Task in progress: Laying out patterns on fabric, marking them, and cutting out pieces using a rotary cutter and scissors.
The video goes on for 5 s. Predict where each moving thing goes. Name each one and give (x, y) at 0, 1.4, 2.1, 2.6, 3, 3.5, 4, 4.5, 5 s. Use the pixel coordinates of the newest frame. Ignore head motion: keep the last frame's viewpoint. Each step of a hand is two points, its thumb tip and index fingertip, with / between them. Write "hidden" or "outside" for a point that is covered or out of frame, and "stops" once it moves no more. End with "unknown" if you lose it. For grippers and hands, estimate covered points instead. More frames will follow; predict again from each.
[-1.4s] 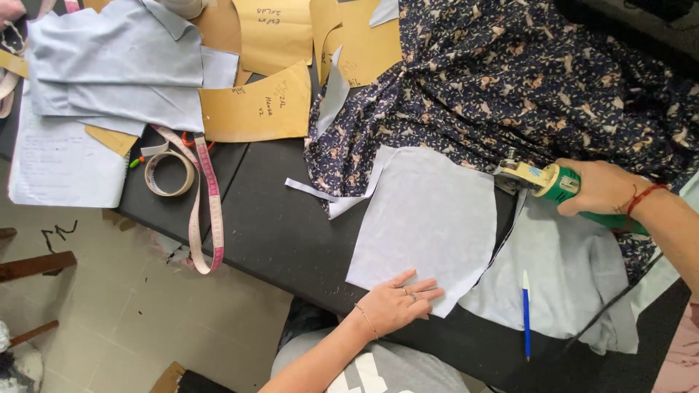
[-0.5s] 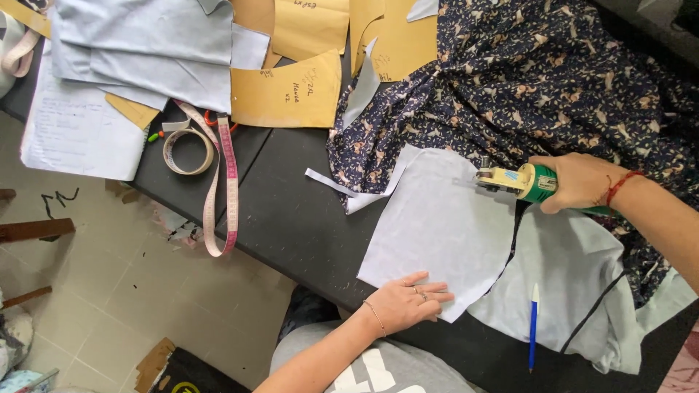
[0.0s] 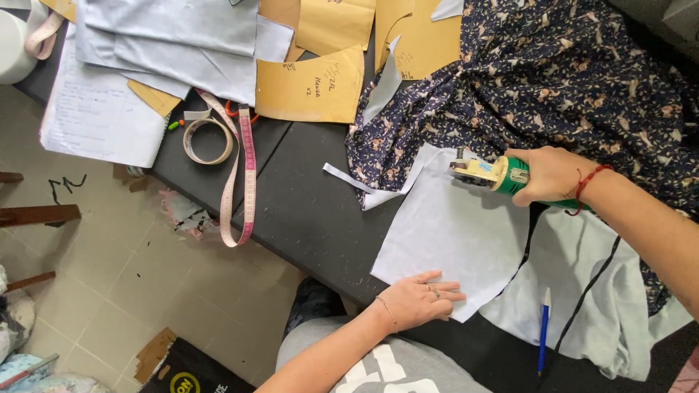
green electric rotary cutter: (507, 176) (514, 368) (487, 334) (443, 288) (418, 264) (437, 287) (481, 345) (510, 333) (493, 314)
pale blue fabric panel: (453, 229) (453, 229) (453, 229) (453, 229) (453, 229) (453, 229) (468, 236) (421, 237) (421, 237)
navy floral scrap with pale backing: hidden hidden hidden hidden hidden hidden (453, 165) (453, 167) (287, 219)
left hand: (447, 313)/(438, 310) (394, 294)/(398, 296) (381, 294)/(386, 300) (382, 294)/(386, 297) (367, 309)/(371, 302) (132, 253)/(132, 242) (432, 243)/(411, 226) (422, 165)/(412, 143) (290, 216)/(281, 214)
right hand: (519, 202)/(505, 174) outside/(514, 351) (481, 359)/(484, 320) (439, 314)/(453, 293) (406, 292)/(420, 257) (415, 305)/(430, 281) (453, 343)/(484, 343) (491, 335)/(511, 329) (474, 324)/(487, 310)

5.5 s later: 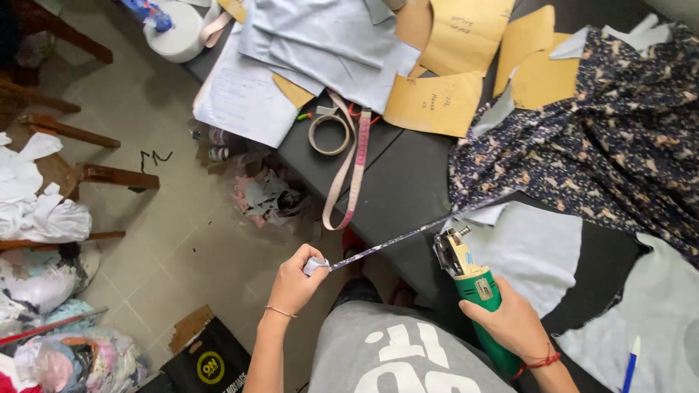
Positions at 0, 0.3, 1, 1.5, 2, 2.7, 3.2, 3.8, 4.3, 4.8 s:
green electric rotary cutter: (476, 287) (455, 265) (445, 247) (552, 340) (573, 322) hidden hidden hidden hidden hidden
pale blue fabric panel: (530, 251) (530, 251) (530, 251) (530, 251) (487, 251) (351, 164) (299, 29) stops
large navy floral fabric: (617, 142) (617, 142) (617, 142) (636, 154) (642, 153) stops
navy floral scrap with pale backing: (317, 265) (319, 274) (265, 194) (265, 194) (265, 194) (265, 194) (265, 194) (265, 194) (265, 194) (224, 191)
left hand: (323, 271)/(320, 270) (308, 271)/(308, 268) (248, 223)/(235, 209) (459, 244)/(446, 221) (488, 288)/(478, 279) (260, 111)/(261, 105) (202, 62)/(189, 36) (217, 226)/(217, 224) (254, 207)/(250, 201) (214, 188)/(213, 187)
right hand: (464, 304)/(479, 284) (447, 278)/(465, 274) (438, 257)/(463, 249) (522, 332)/(560, 352) (542, 325)/(595, 326) (368, 151)/(395, 111) (318, 73)/(321, 56) (176, 208)/(173, 208) unknown

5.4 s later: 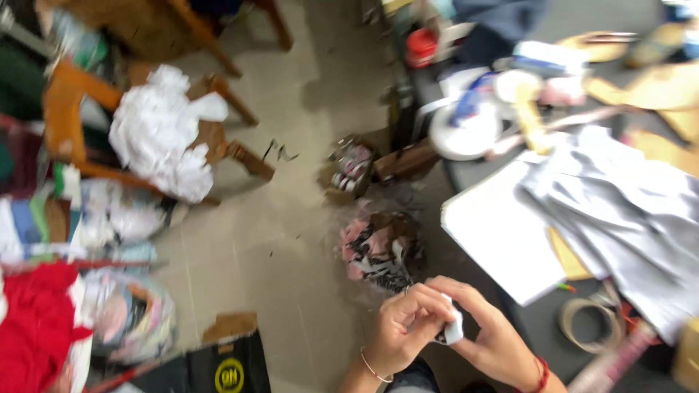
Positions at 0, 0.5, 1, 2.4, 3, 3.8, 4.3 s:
navy floral scrap with pale backing: (448, 324) outside outside outside outside outside outside
left hand: (443, 314)/(448, 320) outside outside outside outside outside outside
right hand: (442, 328)/(437, 293) outside outside outside outside outside outside

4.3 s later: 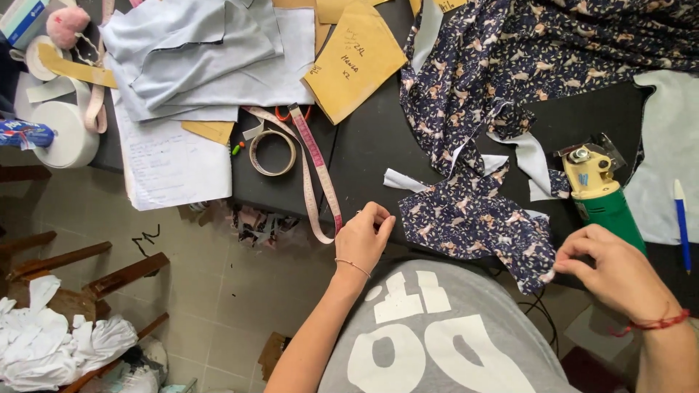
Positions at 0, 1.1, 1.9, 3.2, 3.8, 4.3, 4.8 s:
navy floral scrap with pale backing: (475, 224) (442, 211) (442, 211) (482, 220) stops
orange-handled scissors: (291, 112) (291, 112) (397, 146) (463, 288) (457, 280) (452, 268) (446, 257)
pink and white measuring tape: (321, 169) (321, 169) (311, 136) (323, 156) stops
left hand: (390, 218)/(385, 222) (392, 214)/(385, 209) (301, 149)/(304, 137) (431, 238)/(411, 245) (429, 239)/(422, 244) (429, 243)/(420, 246) (436, 249)/(424, 252)
right hand: (558, 266)/(562, 270) (334, 141)/(306, 105) (406, 175)/(409, 149) (457, 311)/(452, 303) (441, 308)/(447, 301) (439, 290)/(440, 279) (434, 278)/(434, 262)

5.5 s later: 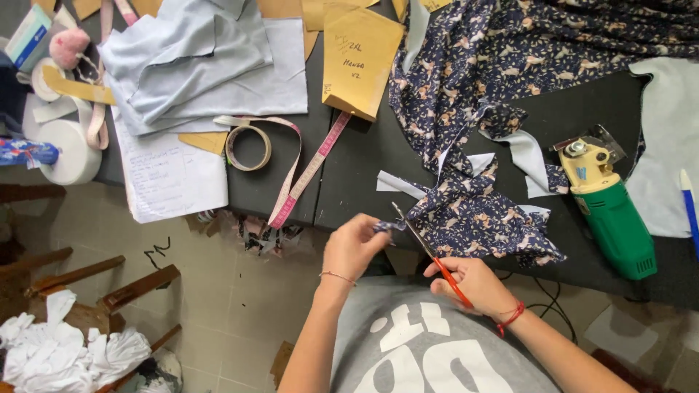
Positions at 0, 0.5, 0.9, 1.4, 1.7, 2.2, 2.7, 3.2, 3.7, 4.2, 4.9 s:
navy floral scrap with pale backing: (481, 222) (481, 222) (481, 222) (481, 222) (481, 228) (476, 224) (477, 223) (467, 224) (469, 232) (471, 228) (473, 227)
orange-handled scissors: (434, 259) (419, 310) (386, 300) (398, 284) (407, 289) (415, 278) (423, 274) (424, 286) (460, 289) (472, 276) (457, 260)
left hand: (388, 240)/(377, 227) (408, 214)/(402, 193) (371, 179)/(387, 182) (418, 260)/(419, 260) (443, 244)/(433, 246) (444, 243)/(422, 244) (444, 245)/(422, 245) (438, 245)/(415, 241) (446, 253)/(423, 249) (448, 253)/(436, 252) (430, 256)/(424, 251)
right hand: (428, 283)/(426, 273) (409, 331)/(401, 321) (372, 312)/(365, 305) (377, 293)/(376, 283) (390, 290)/(381, 282) (396, 275)/(392, 272) (410, 273)/(401, 268) (415, 293)/(401, 281) (453, 306)/(446, 296) (463, 297)/(462, 287) (450, 280)/(448, 267)

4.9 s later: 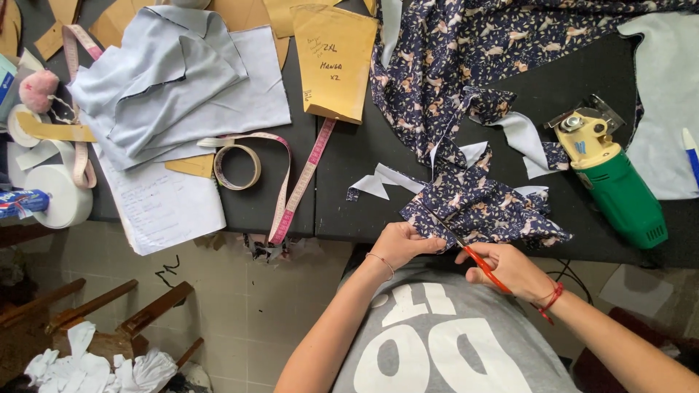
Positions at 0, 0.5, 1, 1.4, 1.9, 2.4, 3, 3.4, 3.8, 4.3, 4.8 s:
navy floral scrap with pale backing: (478, 207) (486, 208) (491, 212) (483, 210) (483, 210) (483, 210) (459, 212) (455, 215) stops
orange-handled scissors: (465, 248) (457, 244) (451, 245) (443, 252) hidden hidden (398, 315) (387, 296) (390, 299) (399, 288) (396, 287)
small navy floral swatch: (426, 224) (425, 229) (410, 241) (310, 193) (136, 111) (72, 94) (92, 100) stops
left hand: (438, 247)/(431, 243) (440, 254)/(421, 251) (414, 261)/(415, 249) (295, 214)/(310, 187) (115, 116)/(126, 110) (110, 134)/(90, 116) (383, 228)/(372, 207) (383, 224)/(380, 215) (411, 244)/(392, 248) (409, 243)/(387, 247) (408, 245)/(385, 245)
right hand: (461, 270)/(457, 256) (452, 272)/(454, 264) (448, 273)/(445, 263) (443, 282)/(432, 268) unknown

